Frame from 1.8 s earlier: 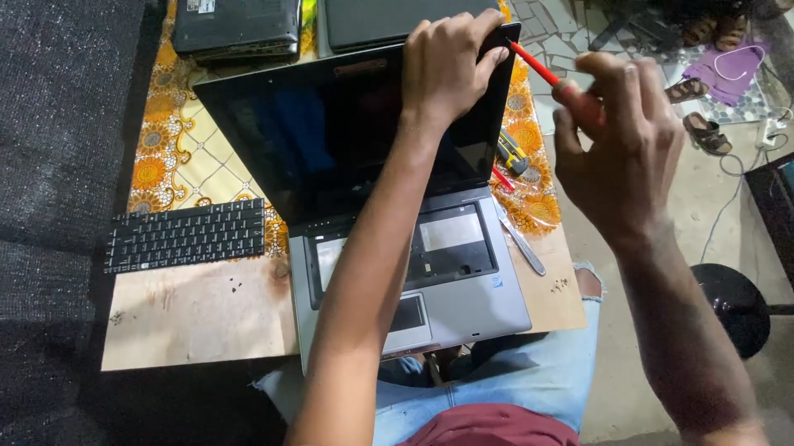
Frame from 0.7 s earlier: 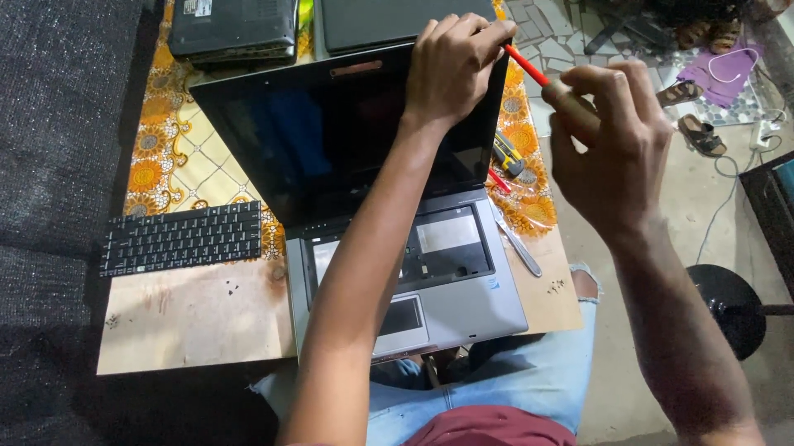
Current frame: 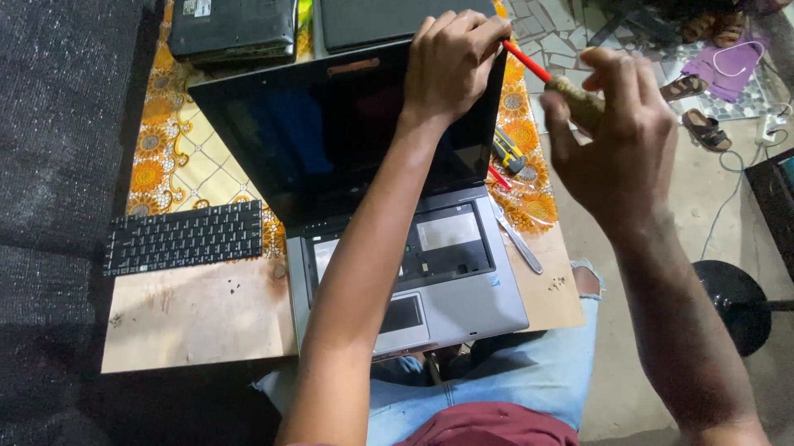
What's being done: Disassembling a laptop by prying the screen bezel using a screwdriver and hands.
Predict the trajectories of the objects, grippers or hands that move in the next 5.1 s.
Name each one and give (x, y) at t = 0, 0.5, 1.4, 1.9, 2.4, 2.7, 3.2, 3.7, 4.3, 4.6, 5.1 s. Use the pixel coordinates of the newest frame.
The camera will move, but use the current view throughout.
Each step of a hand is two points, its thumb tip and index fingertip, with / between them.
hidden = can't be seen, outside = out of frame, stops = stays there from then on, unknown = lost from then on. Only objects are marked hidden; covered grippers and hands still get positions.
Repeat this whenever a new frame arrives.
red screwdriver: (556, 84) (558, 87) (553, 96) (571, 101) (581, 47) (542, 48) (537, 49) (538, 48) (535, 49) (535, 47) (537, 21)
left hand: (506, 43)/(504, 28) (500, 44)/(504, 26) (502, 43)/(503, 29) (504, 48)/(501, 33) (498, 35)/(494, 36) (482, 28)/(496, 23) (499, 27)/(496, 38) (506, 27)/(501, 43) (515, 20)/(505, 25) (521, 20)/(514, 2) (521, 32)/(518, 17)
right hand: (556, 92)/(583, 63) (558, 91)/(581, 66) (561, 102)/(565, 103) (577, 109)/(589, 107) (529, 73)/(546, 75) (496, 80)/(513, 81) (494, 82)/(512, 79) (497, 81)/(511, 73) (501, 89)/(510, 79) (506, 93)/(509, 82) (501, 73)/(512, 79)

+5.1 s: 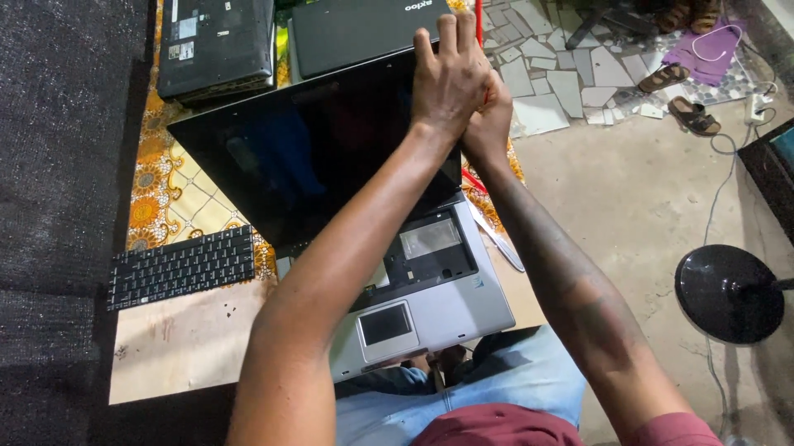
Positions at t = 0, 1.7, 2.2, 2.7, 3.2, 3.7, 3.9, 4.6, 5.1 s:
red screwdriver: (479, 35) hidden hidden hidden (487, 55) (398, 151) (347, 172) (297, 181) (268, 191)
silver Asus laptop: (370, 225) hidden hidden (374, 223) (354, 231) (340, 228) (335, 228) (327, 232) (311, 238)
left hand: (466, 46)/(462, 32) (142, 381)/(133, 371) (190, 325)/(198, 317) (182, 316)/(185, 305) (255, 98)/(244, 106) (260, 109)/(263, 109) (242, 123)/(264, 111) (211, 132)/(237, 118) (182, 141)/(171, 120)

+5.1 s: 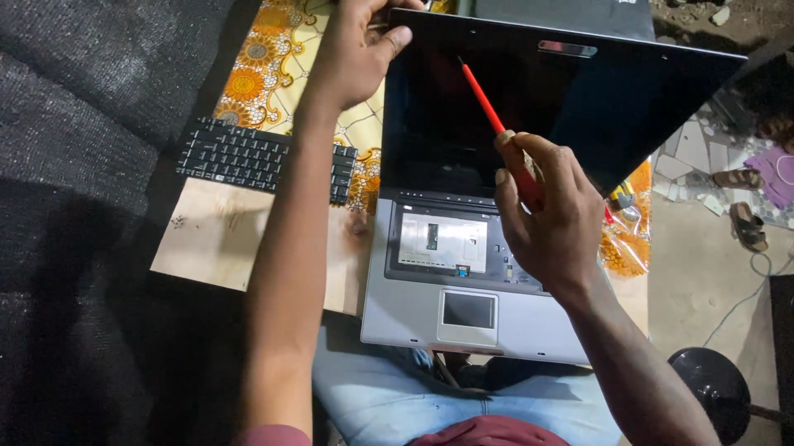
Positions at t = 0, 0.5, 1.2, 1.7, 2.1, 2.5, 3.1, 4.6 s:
red screwdriver: (502, 134) (434, 106) (414, 88) (367, 71) (375, 54) (393, 63) (416, 58) hidden
silver Asus laptop: (486, 201) (469, 203) (449, 204) (451, 206) (466, 201) (475, 202) (492, 203) (494, 201)
left hand: (409, 31)/(419, 1) (395, 39)/(405, 1) (395, 36)/(402, 28) (389, 28)/(395, 36) (394, 24)/(407, 2) (394, 26)/(410, 10) (387, 28)/(402, 5) (385, 34)/(381, 9)
right hand: (502, 174)/(518, 145) (443, 140)/(443, 108) (416, 112)/(423, 97) (376, 76)/(393, 125) (376, 103)/(364, 128) (396, 75)/(375, 40) (375, 101)/(379, 47) (361, 57)/(392, 16)

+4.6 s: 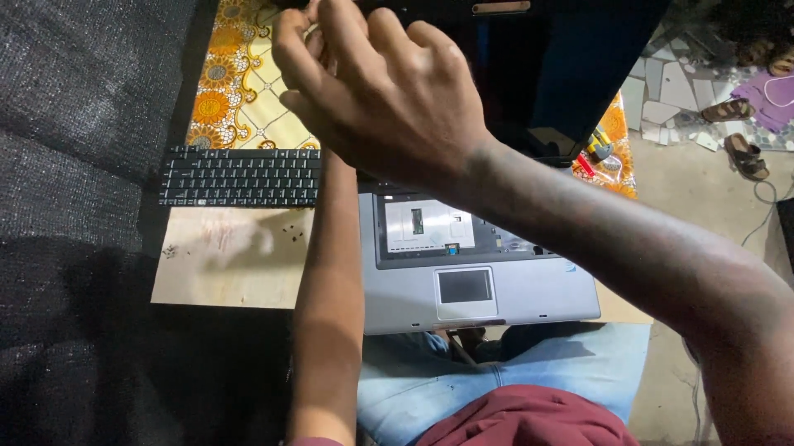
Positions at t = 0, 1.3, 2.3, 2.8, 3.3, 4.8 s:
silver Asus laptop: (464, 177) (463, 189) (460, 189) (462, 196) (457, 198) (438, 193)
left hand: (322, 32)/(313, 9) (323, 31)/(316, 19) (370, 46)/(359, 49) (397, 174)/(391, 181) (419, 141)/(411, 156) (343, 32)/(320, 11)
right hand: (280, 58)/(296, 12) (338, 70)/(313, 56) (332, 73)/(303, 69) unknown

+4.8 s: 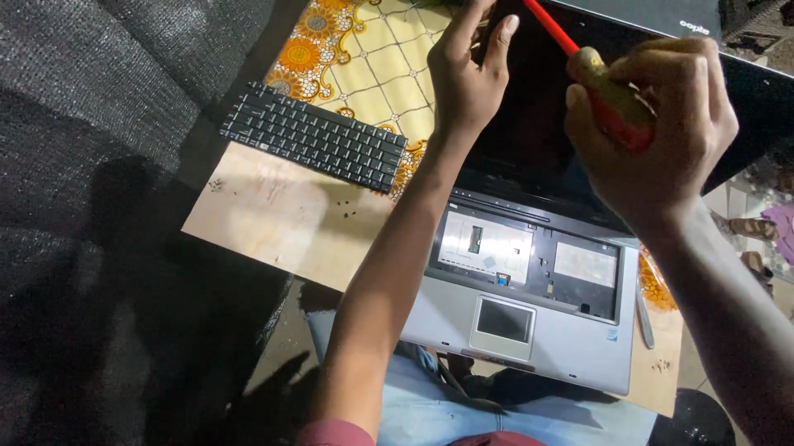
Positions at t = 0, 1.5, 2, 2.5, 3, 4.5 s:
red screwdriver: (583, 62) hidden hidden (724, 210) (715, 233) (719, 185)
silver Asus laptop: (540, 217) (516, 214) (532, 218) (554, 227) (567, 240) (600, 238)
left hand: (512, 19)/outside (482, 118)/(482, 93) (476, 135)/(478, 127) (463, 166)/(483, 171) (478, 105)/(494, 107) (501, 102)/(509, 108)

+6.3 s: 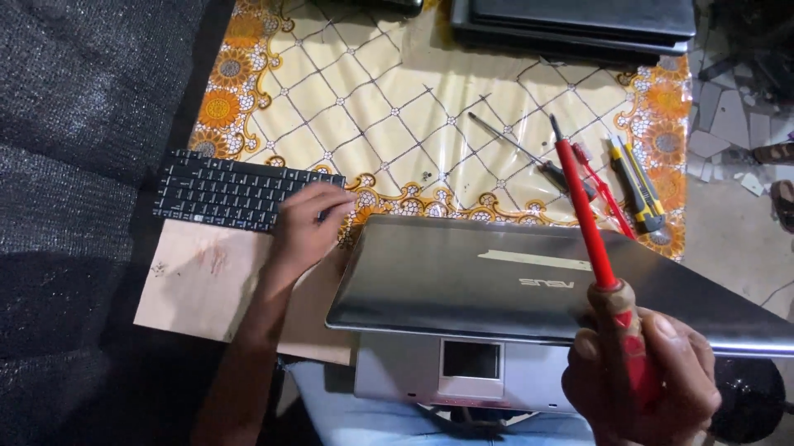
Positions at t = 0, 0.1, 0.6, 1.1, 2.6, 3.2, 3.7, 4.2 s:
red screwdriver: (605, 279) (603, 282) (600, 286) (618, 262) (605, 232) (640, 154) hidden hidden
silver Asus laptop: (509, 304) (507, 307) (512, 306) hidden (506, 324) (489, 276) (492, 243) (494, 248)
left hand: (351, 208)/(356, 198) (381, 200)/(386, 192) (424, 192)/(423, 193) (294, 201)/(296, 201) (328, 234)/(390, 208) (363, 213)/(381, 214) (370, 198)/(386, 202) (372, 198)/(385, 201)
right hand: (590, 337)/(658, 334) (591, 337)/(658, 334) (584, 332)/(663, 333) (661, 308)/(601, 295) (593, 304)/(661, 280) (599, 154)/(650, 121) unknown

